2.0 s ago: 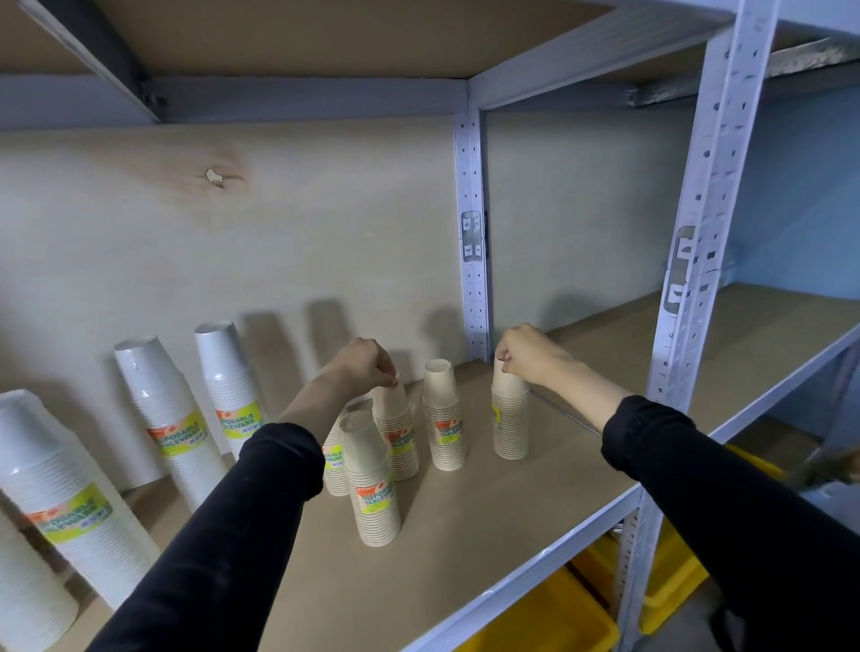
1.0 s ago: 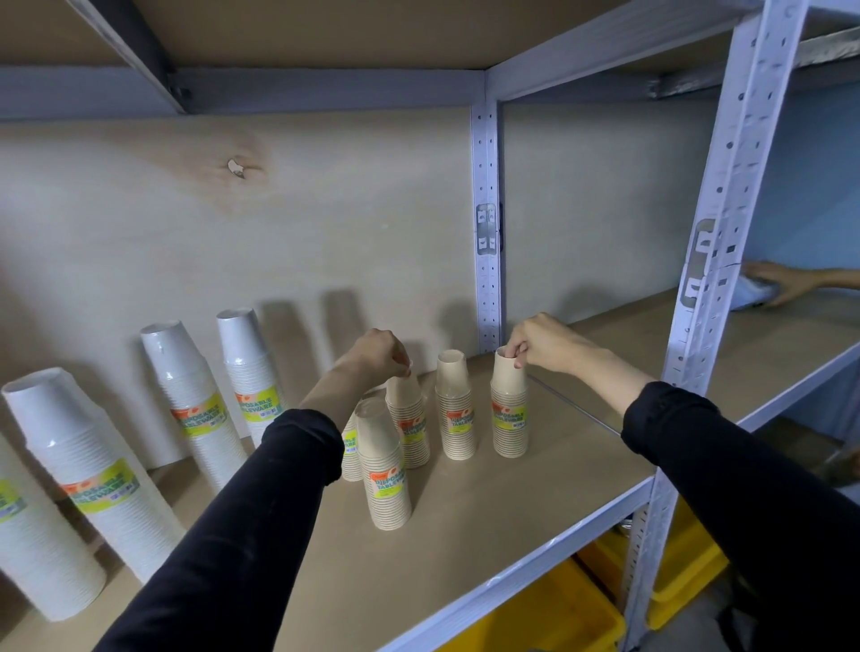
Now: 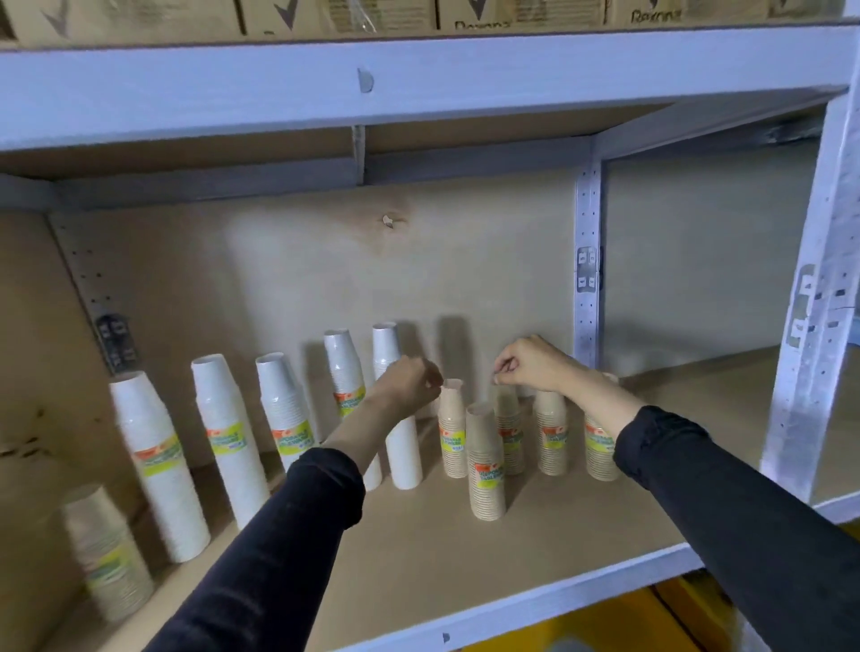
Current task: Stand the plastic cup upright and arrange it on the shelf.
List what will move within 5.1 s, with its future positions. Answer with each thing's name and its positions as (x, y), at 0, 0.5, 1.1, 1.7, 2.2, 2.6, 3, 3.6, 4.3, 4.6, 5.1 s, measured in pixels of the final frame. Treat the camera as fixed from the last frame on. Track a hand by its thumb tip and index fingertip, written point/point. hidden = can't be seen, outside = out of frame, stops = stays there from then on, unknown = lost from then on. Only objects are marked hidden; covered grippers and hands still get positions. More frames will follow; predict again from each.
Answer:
tall white plastic cup stack: (396, 417) (396, 417) (395, 407) (402, 416) (383, 438) (382, 437) (371, 349) stops
tall white plastic cup stack: (351, 403) (351, 403) (356, 411) (361, 425) (346, 449) (345, 448) (327, 356) stops
tall white plastic cup stack: (292, 433) (292, 433) (292, 433) (292, 433) (292, 433) (292, 433) (292, 433) (292, 433) (284, 445) (276, 456) (364, 475)
tall white plastic cup stack: (230, 441) (230, 441) (230, 441) (230, 441) (230, 441) (230, 441) (230, 441) (231, 450) (226, 447) (210, 464) (300, 491)
left hand: (433, 380)/(437, 379) (344, 369)/(337, 357) (350, 348)/(329, 346) (365, 356)/(344, 355) (346, 373)/(316, 366) (350, 375)/(313, 362) (299, 360)/(286, 358) (219, 373)/(188, 361) (220, 370)/(198, 369) (208, 372)/(182, 364) (296, 391)/(272, 380)
right hand: (495, 377)/(494, 369) (406, 364)/(419, 354) (368, 350)/(386, 345) (381, 357)/(408, 350) (357, 380)/(377, 370) (357, 366)/(362, 361) (335, 328)/(349, 313) (250, 365)/(282, 334) (255, 389)/(272, 377) (252, 390)/(279, 374) (345, 392)/(349, 374)

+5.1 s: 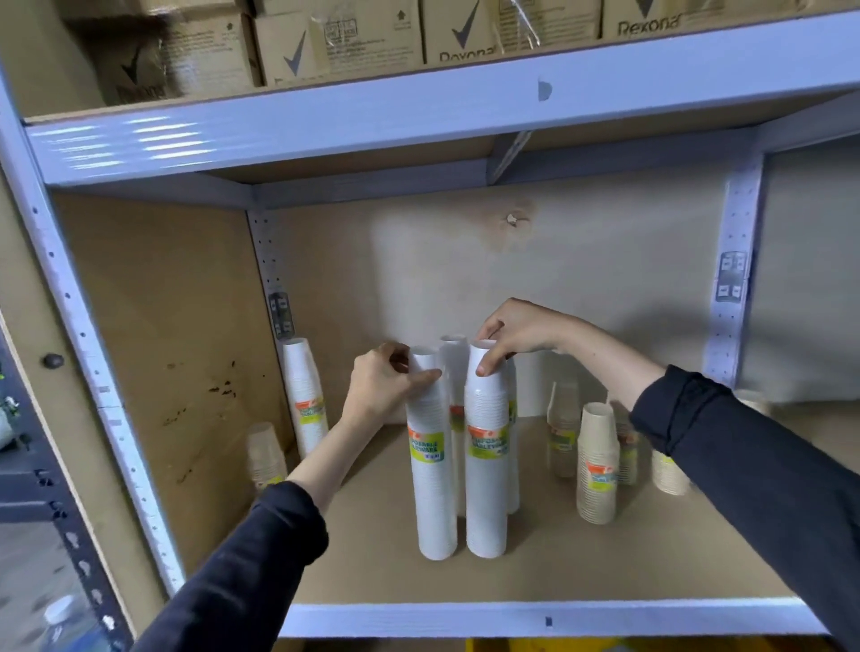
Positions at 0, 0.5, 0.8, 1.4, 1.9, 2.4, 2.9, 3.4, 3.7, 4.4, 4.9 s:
tall white plastic cup stack: (486, 450) (505, 453) (503, 452) (501, 444) (502, 444) (506, 438) stops
tall white plastic cup stack: (430, 454) (460, 453) (460, 451) (461, 447) (460, 447) (461, 447) (452, 445) stops
left hand: (434, 366)/(412, 355) (464, 368)/(441, 354) (459, 392)/(446, 375) (463, 384)/(436, 374) (468, 386)/(434, 374) (446, 376)/(420, 366) (335, 420)/(326, 415) (290, 460)/(286, 456) (310, 502)/(309, 494) (323, 529)/(318, 526) (320, 536)/(317, 535)
right hand: (477, 372)/(478, 358) (487, 382)/(485, 354) (489, 404)/(495, 375) (481, 391)/(492, 372) (484, 385)/(493, 365) (491, 344)/(502, 324) (363, 359)/(367, 335) (278, 357)/(301, 335) (278, 358)/(308, 329) (283, 368)/(304, 347) (287, 359)/(305, 345)

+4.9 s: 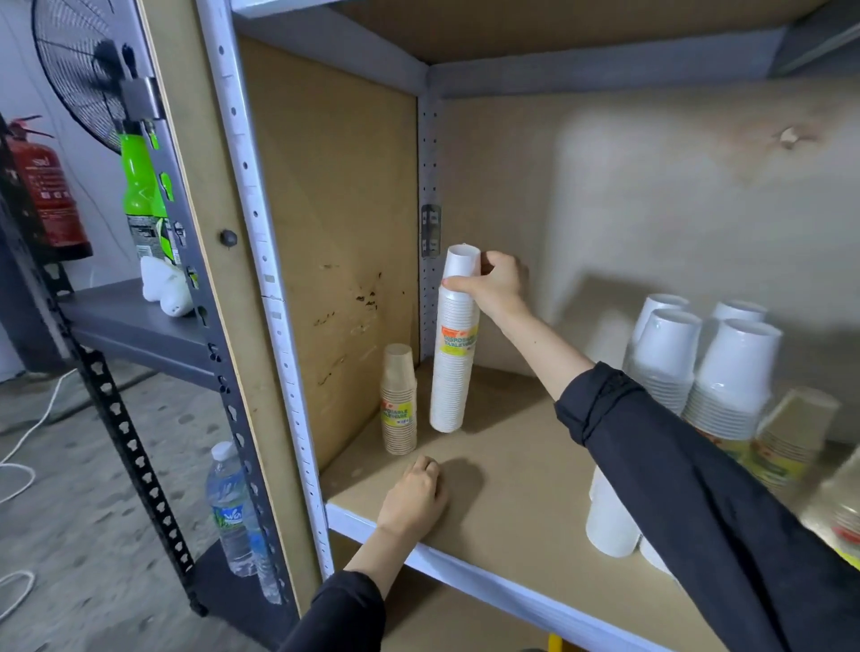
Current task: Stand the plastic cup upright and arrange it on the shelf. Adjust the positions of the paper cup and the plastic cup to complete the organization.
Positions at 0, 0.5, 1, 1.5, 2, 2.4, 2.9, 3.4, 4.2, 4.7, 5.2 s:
tall white plastic cup stack: (454, 341) (558, 393) (717, 478) (705, 494) (698, 488) (694, 485) (686, 443) stops
left hand: (441, 475)/(435, 471) (487, 506)/(480, 497) (555, 522)/(549, 512) (578, 539)/(569, 527) (575, 541)/(569, 532) (575, 541)/(571, 531) (571, 536)/(565, 531) (603, 546)/(599, 526) outside outside (845, 403)/(804, 376)
right hand: (445, 283)/(465, 269) (539, 283)/(565, 279) (701, 347)/(733, 342) (687, 385)/(728, 369) (694, 395)/(713, 361) (694, 388)/(713, 359) (759, 368)/(779, 356) outside outside outside outside

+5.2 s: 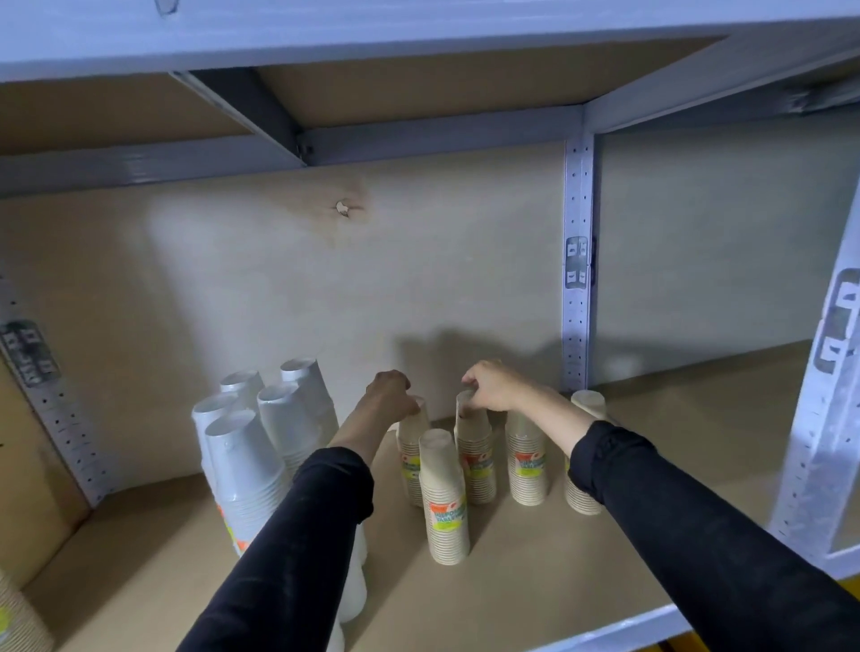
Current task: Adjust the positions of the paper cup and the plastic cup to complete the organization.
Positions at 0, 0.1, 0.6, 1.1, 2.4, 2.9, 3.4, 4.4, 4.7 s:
short brown paper cup stack: (413, 454) (413, 455) (408, 485) (411, 487) (416, 431) stops
short brown paper cup stack: (476, 449) (475, 449) (466, 463) (467, 473) (449, 421) stops
short brown paper cup stack: (443, 497) (443, 497) (443, 497) (443, 497) (443, 497) (445, 500) (440, 502) (416, 522) (420, 511)
short brown paper cup stack: (527, 457) (527, 457) (527, 457) (527, 457) (527, 457) (525, 451) (523, 458) (463, 509) (465, 502)
left hand: (418, 401)/(402, 386) (415, 403)/(401, 394) (421, 427)/(398, 427) (422, 428)/(400, 430) (418, 416)/(405, 414) (454, 440)/(436, 437) (446, 448)/(423, 441) (423, 470)/(407, 440) (424, 460)/(406, 437)
right hand: (460, 406)/(472, 387) (462, 408)/(480, 401) (450, 414)/(453, 408) (441, 427)/(444, 412) (457, 406)/(460, 391) (509, 403)/(514, 375) (509, 424)/(514, 409) (442, 466)/(441, 435) (446, 459)/(454, 434)

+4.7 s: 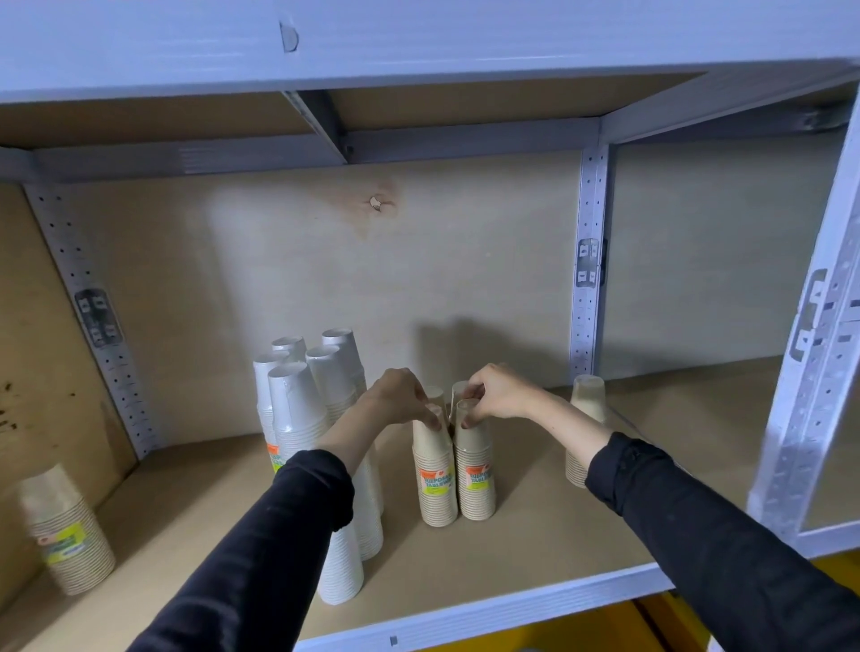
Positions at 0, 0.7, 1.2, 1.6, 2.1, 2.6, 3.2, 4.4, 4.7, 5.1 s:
short brown paper cup stack: (586, 426) (586, 426) (586, 426) (587, 437) (587, 437) (570, 443) (500, 502) (483, 508) (480, 509) (474, 505)
left hand: (440, 424)/(424, 405) (440, 426)/(424, 405) (436, 397)/(425, 389) (434, 409)/(427, 397) (428, 412)/(421, 398) (423, 415)/(417, 399) (406, 436)/(401, 420) (287, 523)/(295, 492) (148, 548)/(152, 523) (77, 544)/(71, 531)
right hand: (460, 424)/(467, 405) (458, 423)/(461, 399) (508, 392)/(513, 376) (574, 389)/(582, 370) (576, 396)/(606, 399) (557, 403)/(579, 406) (485, 450)/(487, 429) (472, 454)/(471, 429) stops

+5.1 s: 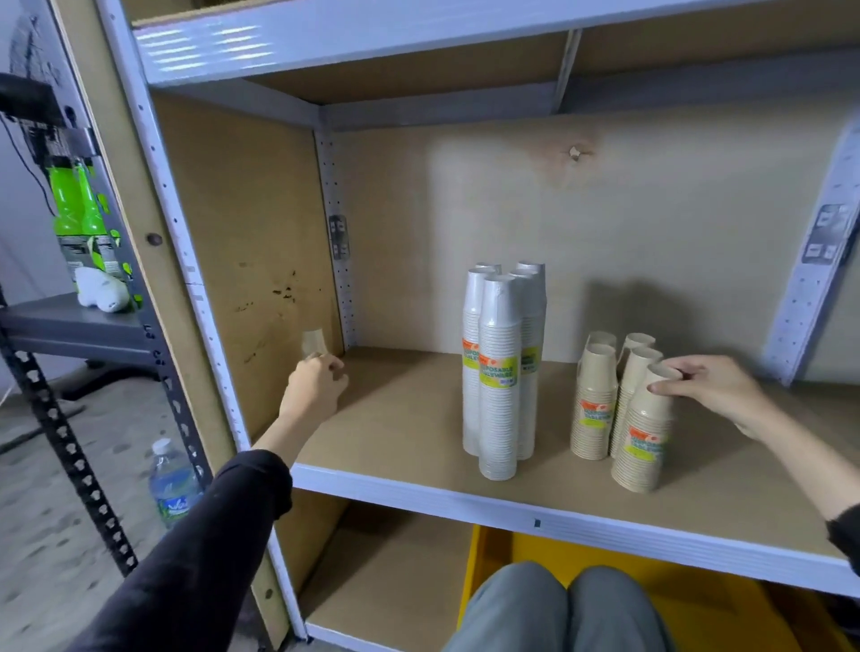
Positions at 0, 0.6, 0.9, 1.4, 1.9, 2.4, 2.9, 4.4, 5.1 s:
short brown paper cup stack: (314, 350) (314, 350) (314, 350) (314, 350) (314, 350) (314, 350) (314, 350) (312, 367) (366, 379)
left hand: (342, 374)/(336, 367) (340, 374)/(337, 367) (338, 377)/(337, 371) (320, 376)/(317, 369) (321, 375)/(317, 368) (306, 381)/(303, 378) (308, 396)/(307, 387) (320, 431)/(321, 428) (348, 457)/(347, 463)
right hand: (646, 392)/(647, 374) (641, 392)/(640, 368) (640, 387)/(641, 366) (647, 382)/(654, 362) (640, 368)/(647, 337) (595, 362)/(604, 326) (459, 381)/(460, 353) (296, 345)/(318, 333) (355, 350)/(370, 330)

